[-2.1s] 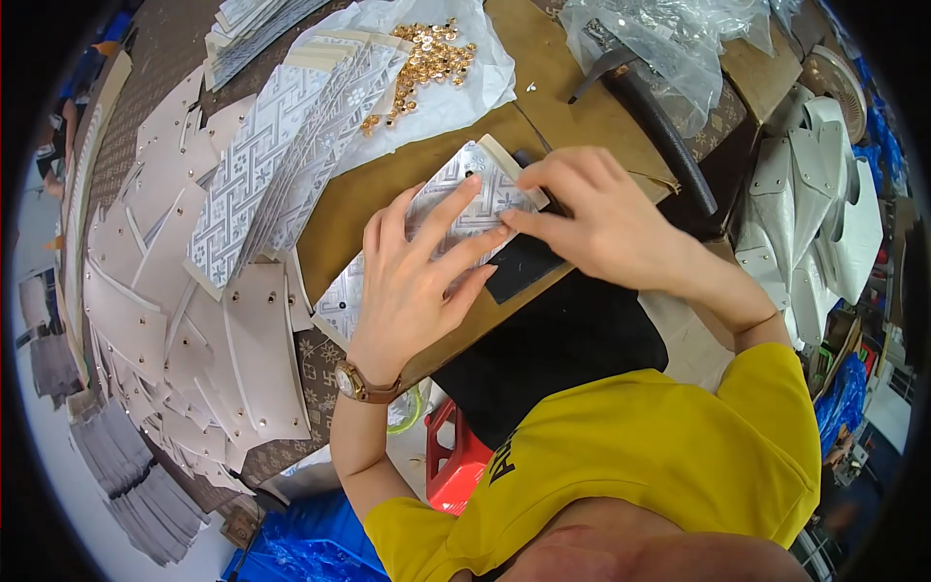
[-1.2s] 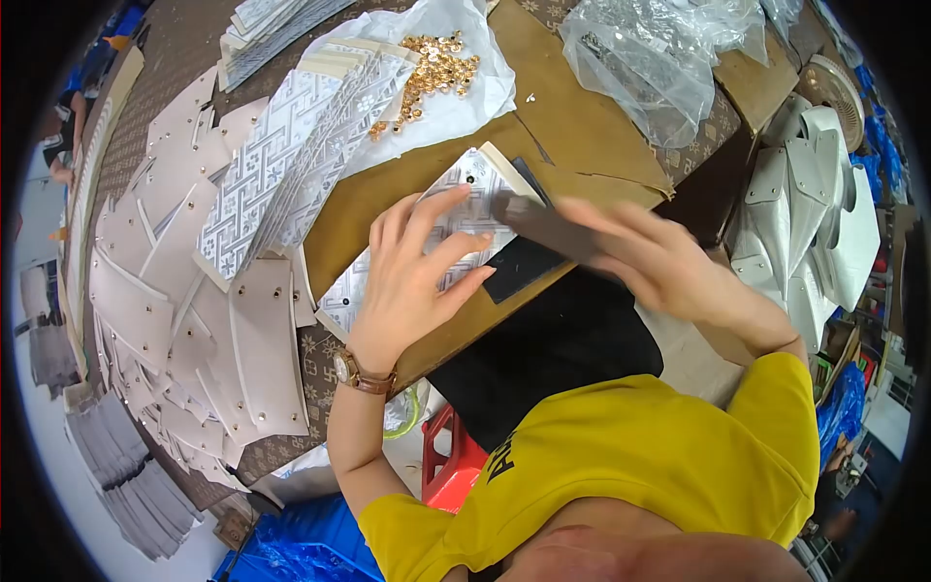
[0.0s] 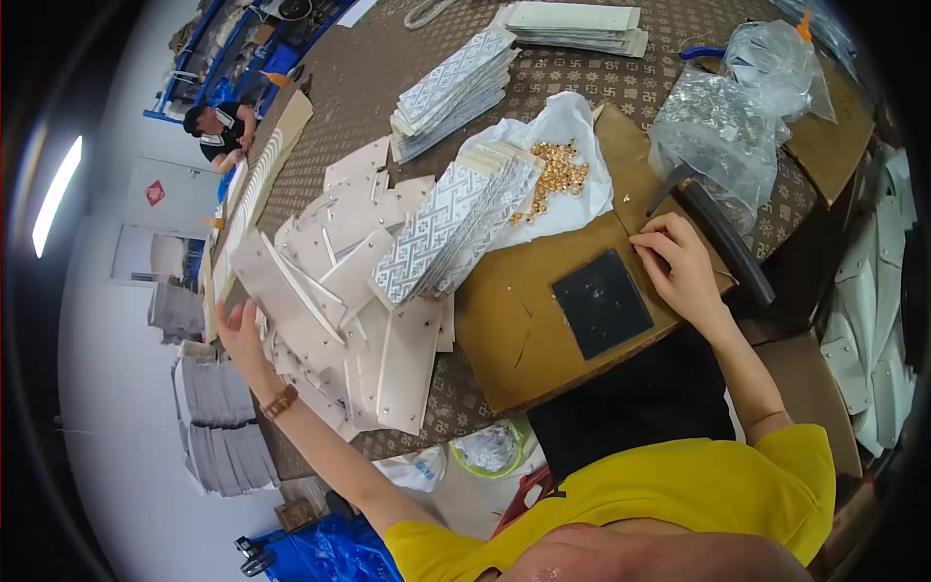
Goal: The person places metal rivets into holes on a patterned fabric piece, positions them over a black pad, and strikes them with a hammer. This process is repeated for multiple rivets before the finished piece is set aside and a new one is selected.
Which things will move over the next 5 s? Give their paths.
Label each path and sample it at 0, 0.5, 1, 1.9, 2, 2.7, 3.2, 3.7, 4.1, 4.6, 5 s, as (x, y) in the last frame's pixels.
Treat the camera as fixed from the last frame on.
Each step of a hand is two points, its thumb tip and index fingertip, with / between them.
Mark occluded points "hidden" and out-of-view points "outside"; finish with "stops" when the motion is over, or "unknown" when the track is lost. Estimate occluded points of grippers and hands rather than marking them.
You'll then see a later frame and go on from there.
handful of silver rivets: hidden hidden hidden hidden hidden hidden hidden hidden (561, 188) (585, 215) (588, 198)
left hand: (254, 301)/(237, 288) (461, 231)/(441, 190) (471, 236)/(448, 201) (473, 250)/(455, 211) (472, 250)/(454, 211) (475, 250)/(453, 213) (474, 250)/(454, 212) (475, 250)/(455, 210) (471, 249)/(456, 211) (475, 251)/(451, 216) (471, 258)/(448, 224)
right hand: (642, 250)/(639, 241) (648, 249)/(645, 242) (675, 221)/(671, 208) (694, 139)/(701, 137) (691, 133)/(699, 132) (690, 110)/(694, 113) (690, 103)/(699, 103) (666, 144)/(682, 165) (570, 186)/(580, 177) (587, 209)/(589, 195) (576, 201)/(580, 198)

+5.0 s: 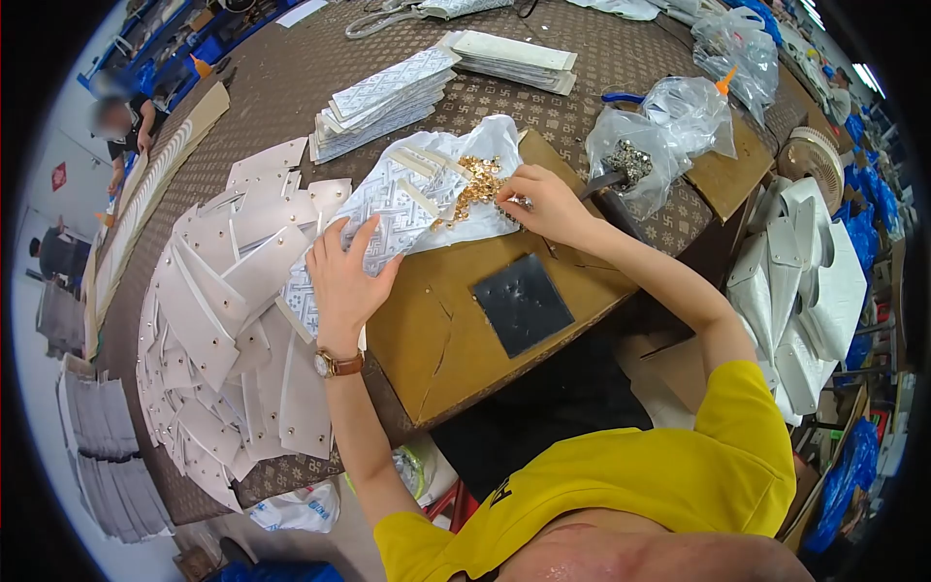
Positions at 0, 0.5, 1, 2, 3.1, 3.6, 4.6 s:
patterned fabric panel with cream reverse: (359, 237) (357, 240) (421, 265) (467, 340) (465, 340) (465, 338) (466, 329)
left hand: (391, 258)/(374, 219) (386, 260)/(373, 218) (433, 290)/(436, 240) (482, 354)/(516, 313) (486, 353)/(513, 313) (487, 353)/(511, 314) (477, 341)/(497, 304)
right hand: (501, 208)/(504, 206) (467, 216)/(467, 211) (538, 305)/(534, 299) (540, 295)/(536, 281) (535, 299)/(530, 290) (618, 223)/(629, 208) (640, 241)/(632, 213)

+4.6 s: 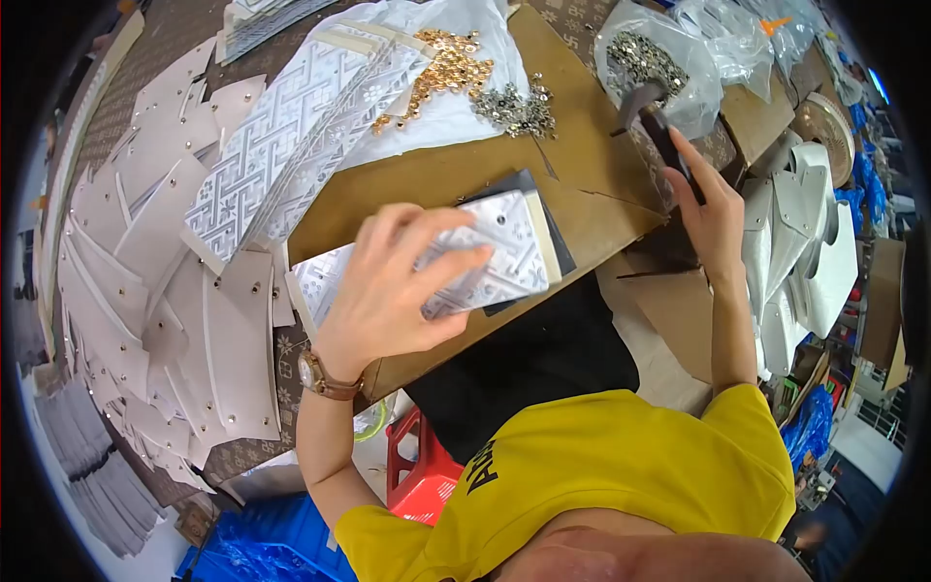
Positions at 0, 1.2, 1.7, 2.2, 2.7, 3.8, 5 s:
patterned fabric panel with cream reverse: (425, 266) (303, 194) (297, 189) (329, 191) (376, 210) (424, 235) (422, 238)
left hand: (444, 299)/(474, 250) (338, 211)/(311, 163) (333, 209)/(303, 162) (354, 217)/(338, 167) (394, 239)/(397, 187) (458, 285)/(477, 245) (457, 276)/(492, 244)
right hand: (671, 174)/(670, 138) (474, 193)/(466, 194) (493, 125)/(488, 119) (423, 124)/(419, 106) (511, 246)/(501, 239) (546, 142)/(546, 134) (523, 227)/(520, 214)

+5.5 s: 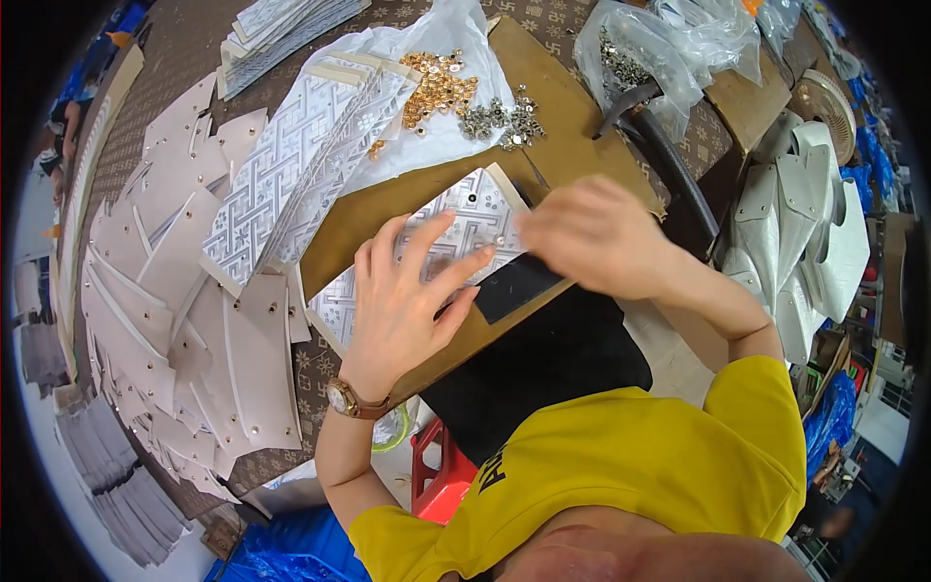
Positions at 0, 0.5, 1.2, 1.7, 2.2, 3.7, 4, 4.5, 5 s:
dark-handled hammer: (663, 160) (665, 146) (740, 312) (668, 148) (670, 168) stops
patterned fabric panel with cream reverse: (422, 258) (421, 256) (422, 258) (427, 250) (385, 270) (385, 247) (450, 295) (449, 286) (446, 285)
left hand: (461, 290)/(484, 257) (461, 291)/(476, 260) (462, 290)/(473, 260) (434, 296)/(433, 265) (360, 235)/(368, 202) (345, 233)/(339, 200) (452, 283)/(466, 256) (483, 322)/(499, 276) (484, 318)/(500, 274)
right hand: (553, 241)/(539, 226) (659, 146)/(667, 126) (631, 291)/(617, 232) (669, 145)/(662, 112) (444, 162)/(422, 162) (528, 249)/(515, 240) (545, 239)/(537, 225) (531, 242)/(527, 227) (529, 239)/(526, 224)

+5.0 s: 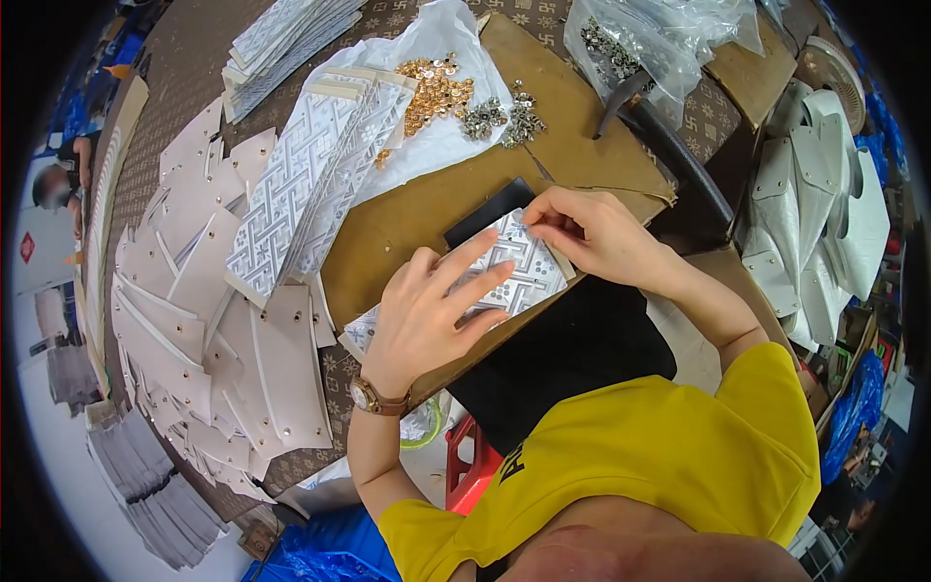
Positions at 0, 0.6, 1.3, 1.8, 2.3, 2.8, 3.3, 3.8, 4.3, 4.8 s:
dark-handled hammer: (671, 150) (671, 150) (671, 150) (671, 150) (659, 133) (731, 253) (743, 192) (651, 130) (661, 152) (661, 152)
patterned fabric panel with cream reverse: (458, 285) (459, 286) (459, 286) (455, 292) (452, 289) (455, 285) (450, 290) (446, 288) (316, 284) (315, 283)
left hand: (498, 314)/(509, 270) (502, 323)/(507, 273) (502, 324)/(507, 273) (498, 328)/(506, 272) (497, 327)/(504, 274) (500, 324)/(508, 272) (495, 324)/(507, 273) (494, 317)/(495, 266) (272, 301)/(322, 214) (272, 281)/(325, 210)
right hand: (536, 234)/(532, 220) (556, 128)/(554, 122) (555, 138)/(554, 133) (536, 250)/(525, 240) (641, 126)/(651, 107) (637, 234)/(632, 166) (681, 214)/(672, 163) (638, 143)/(633, 111) (465, 118)/(465, 110) (516, 243)/(511, 236)

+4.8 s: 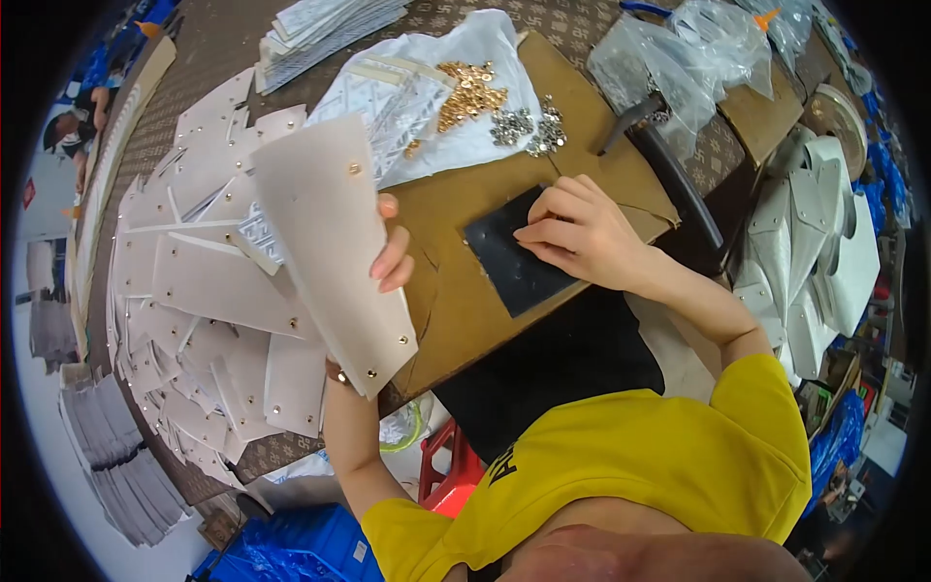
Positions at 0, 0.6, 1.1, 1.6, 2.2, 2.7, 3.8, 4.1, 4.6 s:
dark-handled hammer: (668, 167) (668, 167) (668, 167) (668, 167) (668, 167) (662, 164) (647, 138) (658, 160) (658, 160)
patterned fabric panel with cream reverse: (337, 252) (445, 257) (459, 269) (461, 269) (464, 269) (463, 268) (440, 260) (127, 247) (127, 311)
left hand: (294, 243)/(360, 182) (457, 254)/(446, 223) (487, 269)/(485, 241) unknown
right hand: (533, 243)/(530, 235) (582, 162)/(579, 152) (577, 150)/(578, 145) (569, 220)/(569, 212) (548, 246)/(547, 235) (642, 158)/(649, 143) (640, 145)/(634, 115) (594, 181)/(587, 157) (598, 178)/(595, 163)

